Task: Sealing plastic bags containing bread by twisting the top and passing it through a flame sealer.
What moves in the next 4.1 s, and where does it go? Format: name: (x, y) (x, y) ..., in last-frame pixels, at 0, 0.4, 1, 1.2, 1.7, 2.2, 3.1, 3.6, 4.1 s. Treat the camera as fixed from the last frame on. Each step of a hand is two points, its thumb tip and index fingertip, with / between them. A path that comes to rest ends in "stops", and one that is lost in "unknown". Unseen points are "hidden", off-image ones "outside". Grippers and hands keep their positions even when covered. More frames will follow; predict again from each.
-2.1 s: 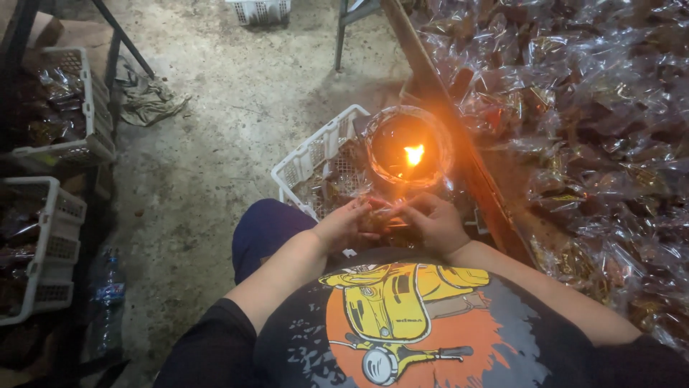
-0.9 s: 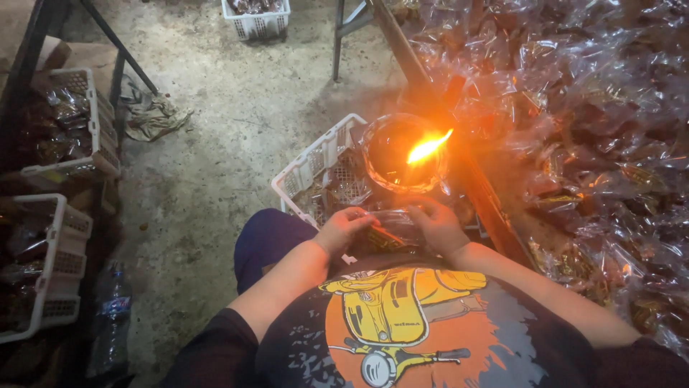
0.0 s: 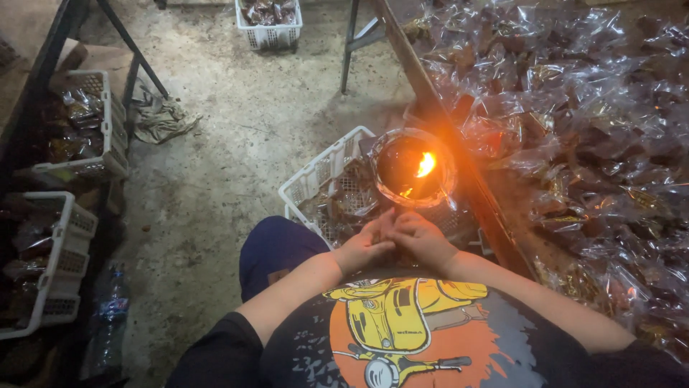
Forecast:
clear plastic bag of bread: (392, 237) (407, 226) (416, 217) (399, 231) hidden hidden hidden hidden hidden
clear plastic bag of bread: hidden hidden hidden hidden hidden hidden (511, 213) (480, 226) (427, 231)
left hand: (401, 245)/(400, 220) (351, 203)/(354, 193) (384, 234)/(388, 230) (386, 240)/(384, 234) (366, 228)/(358, 216) (369, 223)/(356, 221) (368, 222)/(367, 218) (419, 238)/(410, 215) (421, 233)/(410, 212)
right hand: (386, 235)/(389, 241) (397, 222)/(403, 228) (421, 194)/(425, 202) (401, 216)/(406, 216) (487, 191)/(485, 197) (514, 205)/(520, 203) (511, 210)/(520, 198) (493, 206)/(488, 203) (449, 218)/(450, 216)

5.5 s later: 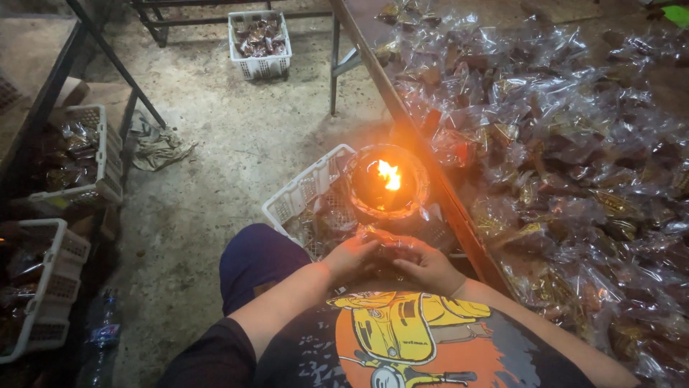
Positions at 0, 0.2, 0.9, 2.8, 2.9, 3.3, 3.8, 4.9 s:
clear plastic bag of bread: (388, 246) (388, 244) (391, 249) (389, 256) (385, 253) (398, 226) (389, 252) hidden
left hand: (382, 263)/(381, 242) (380, 242)/(381, 246) (386, 244)/(382, 240) (387, 242)/(394, 239) (383, 241)/(388, 234) (366, 228)/(371, 226) (385, 248)/(389, 235) (380, 250)/(378, 243)
right hand: (386, 261)/(385, 248) (393, 254)/(392, 241) (402, 249)/(402, 246) (374, 247)/(373, 251) (379, 253)/(382, 256) (395, 209)/(402, 217) (383, 245)/(390, 262) (514, 223)/(533, 214)

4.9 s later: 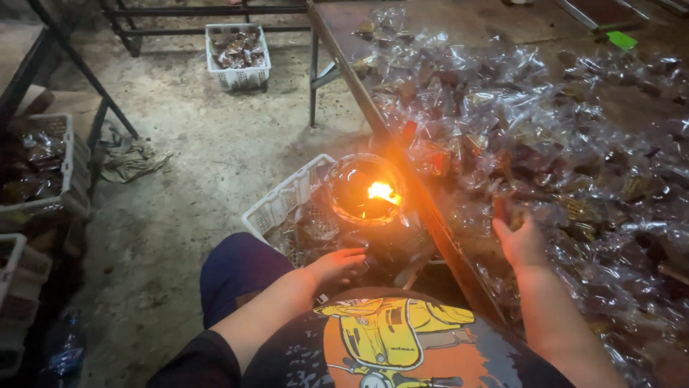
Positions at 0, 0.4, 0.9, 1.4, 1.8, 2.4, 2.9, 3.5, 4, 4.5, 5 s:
clear plastic bag of bread: (508, 209) (373, 260) (371, 249) (376, 257) (372, 261) (370, 257) (371, 269) (383, 240) (373, 244) hidden hidden
left hand: (365, 255)/(362, 249) (377, 274)/(380, 247) (369, 251)/(362, 238) (370, 251)/(373, 241) (370, 257)/(367, 254) (367, 248)/(362, 246) (379, 275)/(380, 262) (341, 229)/(340, 220) (370, 257)/(367, 261) (360, 249)/(344, 240) (362, 253)/(356, 248)
right hand: (491, 226)/(507, 218) (376, 273)/(376, 254) (381, 251)/(386, 247) (389, 246)/(391, 247) (381, 247)/(379, 245) (379, 259)/(384, 259) (365, 246)/(355, 266) (372, 232)/(378, 236) (375, 232)/(379, 245) (463, 214)/(465, 210) (496, 237)/(509, 225)

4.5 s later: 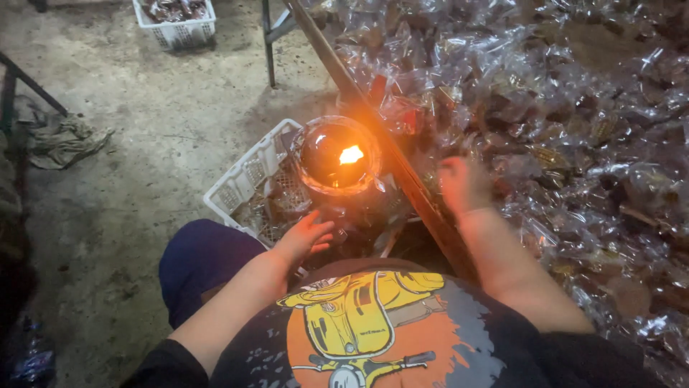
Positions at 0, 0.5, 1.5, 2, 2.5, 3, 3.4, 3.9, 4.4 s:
clear plastic bag of bread: hidden (476, 181) (348, 219) (351, 219) (360, 234) (351, 236) (351, 240) (359, 205) (342, 218)
left hand: (336, 222)/(319, 213) (338, 225)/(332, 220) (348, 229)/(337, 213) (345, 231)/(338, 217) (350, 237)/(346, 224) (358, 252)/(355, 226) (355, 236)/(355, 220) (316, 203)/(322, 196) (335, 245)/(339, 224)
right hand: (438, 175)/(440, 170) (471, 195)/(483, 181) (362, 217)/(365, 218) (365, 220)/(364, 220) (360, 214)/(364, 200) (355, 220)/(357, 223) (344, 234)/(341, 237) (359, 191)/(365, 196) (337, 208)/(339, 215)

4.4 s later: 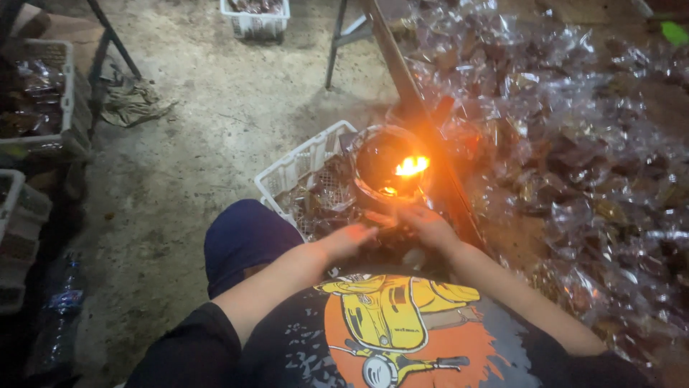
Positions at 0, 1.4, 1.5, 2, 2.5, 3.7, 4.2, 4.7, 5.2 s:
clear plastic bag of bread: hidden (536, 190) (528, 192) (525, 172) (378, 227) (391, 235) (392, 227) (391, 226) (397, 237)
left hand: (372, 248)/(379, 229) (372, 234)/(364, 231) (372, 232)/(364, 231) (382, 228)/(377, 215) (386, 238)/(383, 212) (388, 228)/(388, 217) (383, 226)/(372, 212) (393, 230)/(387, 205) (383, 226)/(375, 223)
right hand: (388, 212)/(386, 219) (523, 190)/(536, 185) (518, 198)/(531, 195) (531, 184)/(542, 184) (388, 250)/(389, 238) (414, 218)/(416, 225) (403, 224)/(409, 228) (390, 233)/(392, 232) (400, 227)/(422, 198)

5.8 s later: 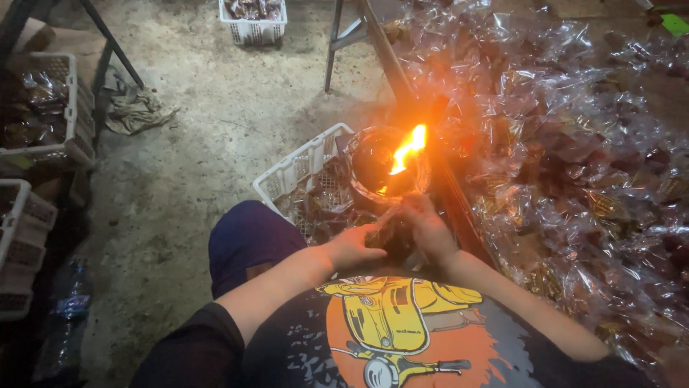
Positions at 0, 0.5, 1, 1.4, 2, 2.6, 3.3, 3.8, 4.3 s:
clear plastic bag of bread: (392, 231) (378, 224) (392, 213) (381, 238) hidden hidden hidden hidden hidden
clear plastic bag of bread: hidden hidden hidden hidden hidden hidden (516, 197) (494, 179) (382, 222)
left hand: (393, 260)/(389, 232) (366, 209)/(365, 198) (380, 229)/(379, 243) (382, 233)/(380, 232) (368, 231)/(363, 228) (368, 234)/(367, 231) (369, 232)/(364, 229) (373, 223)/(368, 210) (378, 228)/(366, 206)
right hand: (400, 208)/(398, 209) (378, 220)/(379, 225) (390, 190)/(395, 197) (400, 220)/(400, 232) (489, 217)/(493, 207) (580, 195)/(594, 187) (515, 217)/(523, 202) (490, 196)/(496, 178) (386, 232)/(400, 200)

